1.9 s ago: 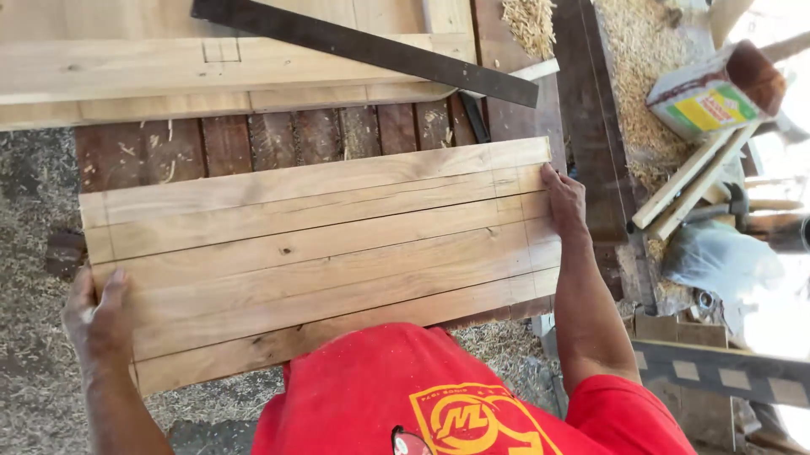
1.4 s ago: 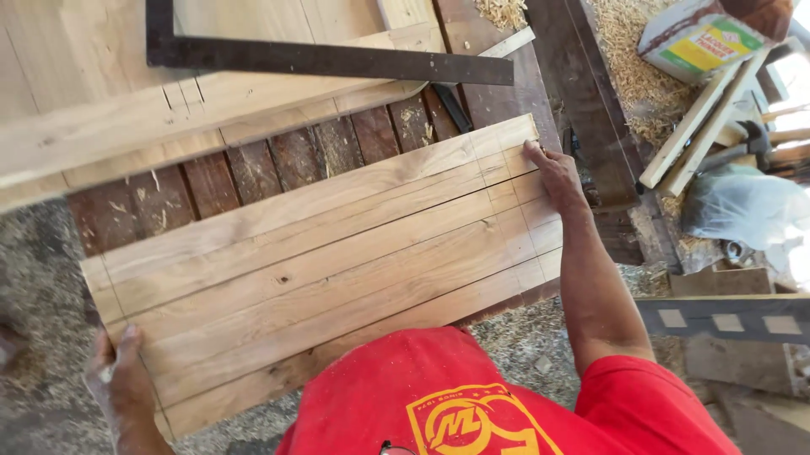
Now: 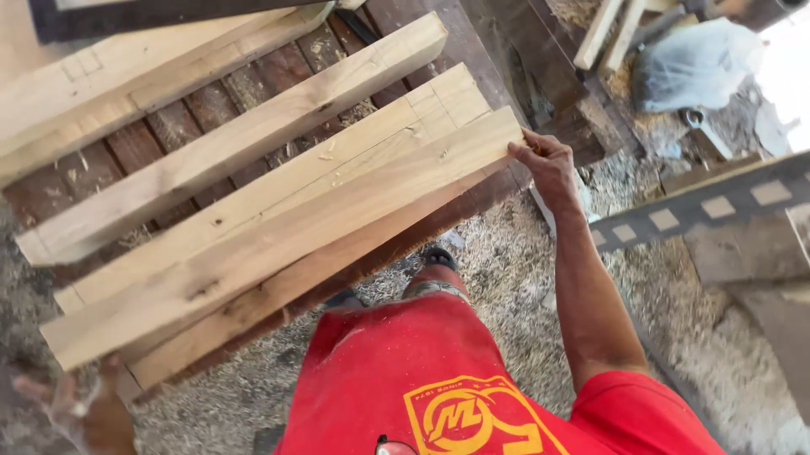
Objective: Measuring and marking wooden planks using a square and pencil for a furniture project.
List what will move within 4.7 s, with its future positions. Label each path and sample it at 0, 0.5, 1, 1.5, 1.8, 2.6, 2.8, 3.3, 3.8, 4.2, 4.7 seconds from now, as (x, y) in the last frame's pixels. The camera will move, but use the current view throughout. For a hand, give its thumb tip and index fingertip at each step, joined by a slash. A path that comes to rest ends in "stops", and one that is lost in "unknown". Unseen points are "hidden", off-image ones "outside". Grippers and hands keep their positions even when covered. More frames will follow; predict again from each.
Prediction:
wooden plank with a dark elongated knot: (297, 233) (304, 241) (307, 244) stops
left hand: (91, 369)/(41, 364) (231, 318)/(168, 345) (240, 321)/(176, 343) stops

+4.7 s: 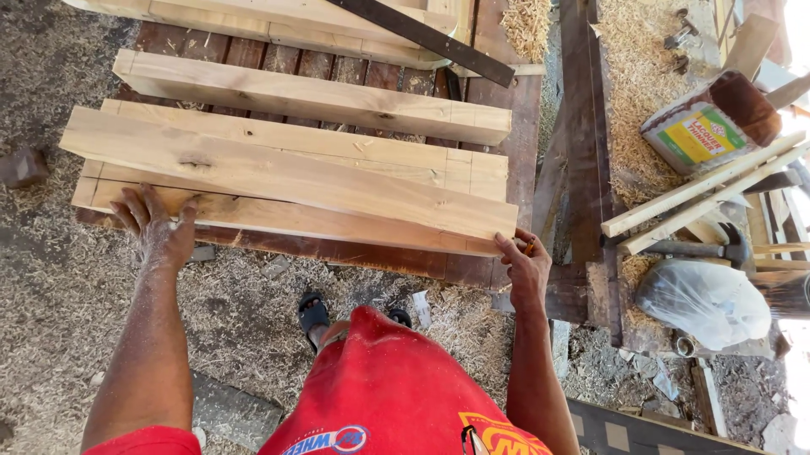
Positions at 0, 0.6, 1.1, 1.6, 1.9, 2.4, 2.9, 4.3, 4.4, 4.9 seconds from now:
wooden plank with a dark elongated knot: (289, 177) (287, 172) (299, 158) (307, 155) (308, 155) (287, 148) (294, 141) (293, 138) stops
left hand: (195, 203)/(141, 184) (193, 199)/(139, 181) (195, 202)/(140, 184) (111, 183)/(75, 173) (62, 141)/(62, 138) (67, 115)/(86, 125) (64, 108)/(86, 129) (51, 96)/(91, 120) (52, 98)/(87, 127) (49, 95)/(75, 136)
right hand: (500, 237)/(509, 229) (504, 226)/(509, 219) (509, 182)/(511, 178) (510, 181)/(510, 186) (510, 183)/(509, 189) (503, 183)/(505, 185) (500, 175)/(510, 181) (496, 172)/(503, 186) stops

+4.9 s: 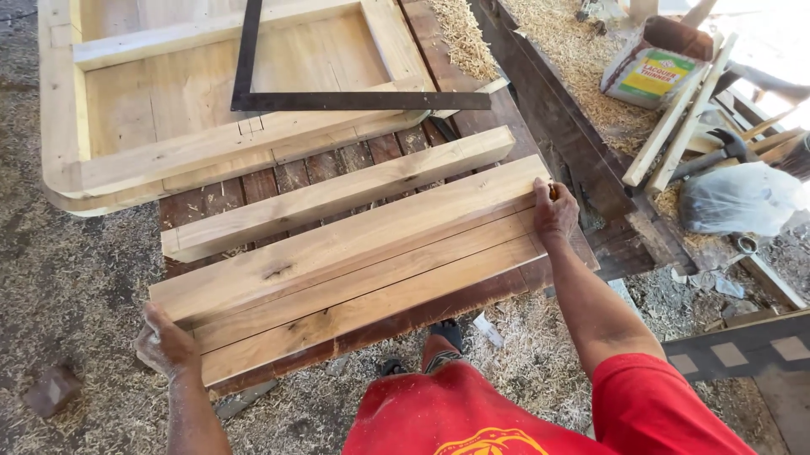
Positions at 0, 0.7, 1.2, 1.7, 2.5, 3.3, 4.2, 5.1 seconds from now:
left hand: (141, 303)/(174, 329) (142, 304)/(176, 324) (141, 303)/(176, 315) (139, 303)/(172, 324) (152, 301)/(166, 301) (158, 303)/(165, 304) (159, 308)/(171, 307) (149, 311)/(173, 328)

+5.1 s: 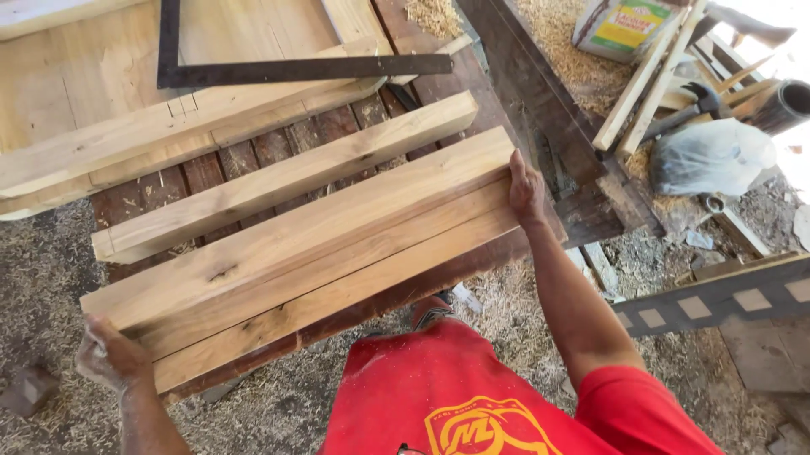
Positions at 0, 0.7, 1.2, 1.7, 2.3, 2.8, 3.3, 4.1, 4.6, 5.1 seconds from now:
wooden plank with a dark elongated knot: (308, 227) (324, 210) (322, 207) (331, 200) (328, 206) (336, 218) (324, 223) (324, 215) (321, 223) (318, 230)
orange pencil: hidden hidden hidden hidden hidden (537, 142) (586, 164) (510, 142) (502, 142) (563, 121)
left hand: (85, 320)/(117, 335) (84, 325)/(84, 323) (82, 323)/(95, 328) (98, 320)/(99, 313) (98, 319)/(83, 325) (99, 311)/(102, 326) (138, 313)/(142, 327) (148, 305)/(151, 319) unknown
right hand: (510, 160)/(509, 157) (517, 148)/(509, 149) (515, 145)/(508, 149) (517, 144)/(508, 147) (518, 145)/(516, 150) (511, 135)/(538, 157) (582, 139)/(559, 153) (488, 148)/(487, 146) (483, 146)/(481, 143) (541, 122)/(537, 127)

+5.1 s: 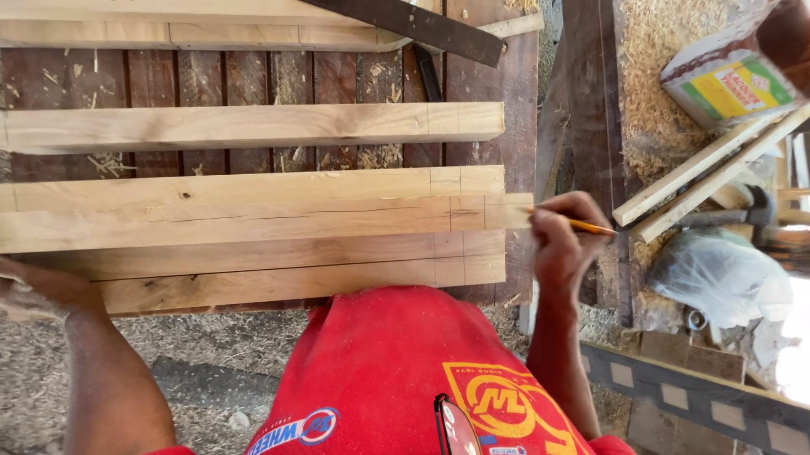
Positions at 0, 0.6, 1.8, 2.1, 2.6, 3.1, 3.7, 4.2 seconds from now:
wooden plank with a dark elongated knot: (247, 221) (267, 221) (248, 229) (240, 226) (202, 238) (202, 238) (272, 216) (269, 206)
orange pencil: (576, 224) (497, 221) (466, 106) (459, 81) (434, 65) (392, 39) (601, 301) (556, 211)
small try square with black handle: (428, 71) (428, 71) (428, 71) (428, 71) (470, 47) (354, 74) (590, 290) (592, 196)
left hand: outside outside outside outside (84, 441)/(97, 426) (10, 308)/(37, 293) outside outside
right hand: (551, 211)/(544, 215) (481, 212)/(480, 201) (528, 199)/(528, 206) (449, 84)/(454, 78) (426, 55)/(446, 47) (354, 70)/(357, 46) (570, 288)/(571, 279) (527, 198)/(539, 216)

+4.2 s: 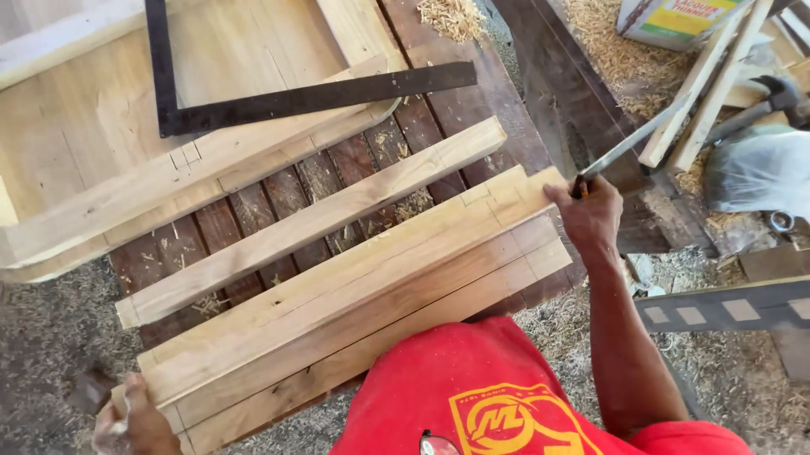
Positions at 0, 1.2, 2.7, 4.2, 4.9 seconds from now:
wooden plank with a dark elongated knot: (348, 289) (337, 243) (351, 238) (353, 241) (341, 241)
pale wooden plank with pencil lines: (316, 220) (316, 220) (333, 215) (341, 216) (330, 218)
orange pencil: (581, 187) (541, 153) (513, 128) (525, 142) (610, 252)
small try square with black handle: (605, 161) (544, 133) (516, 109) (526, 126) (623, 224)
left hand: (116, 373)/(120, 387) (148, 327)/(141, 335) (131, 322)/(129, 322) (147, 322)/(116, 321) (417, 318)/(378, 271)
right hand: (550, 188)/(569, 198) (510, 165)/(523, 165) (492, 145)/(507, 138) (501, 152)/(517, 147) (568, 244)/(592, 240)

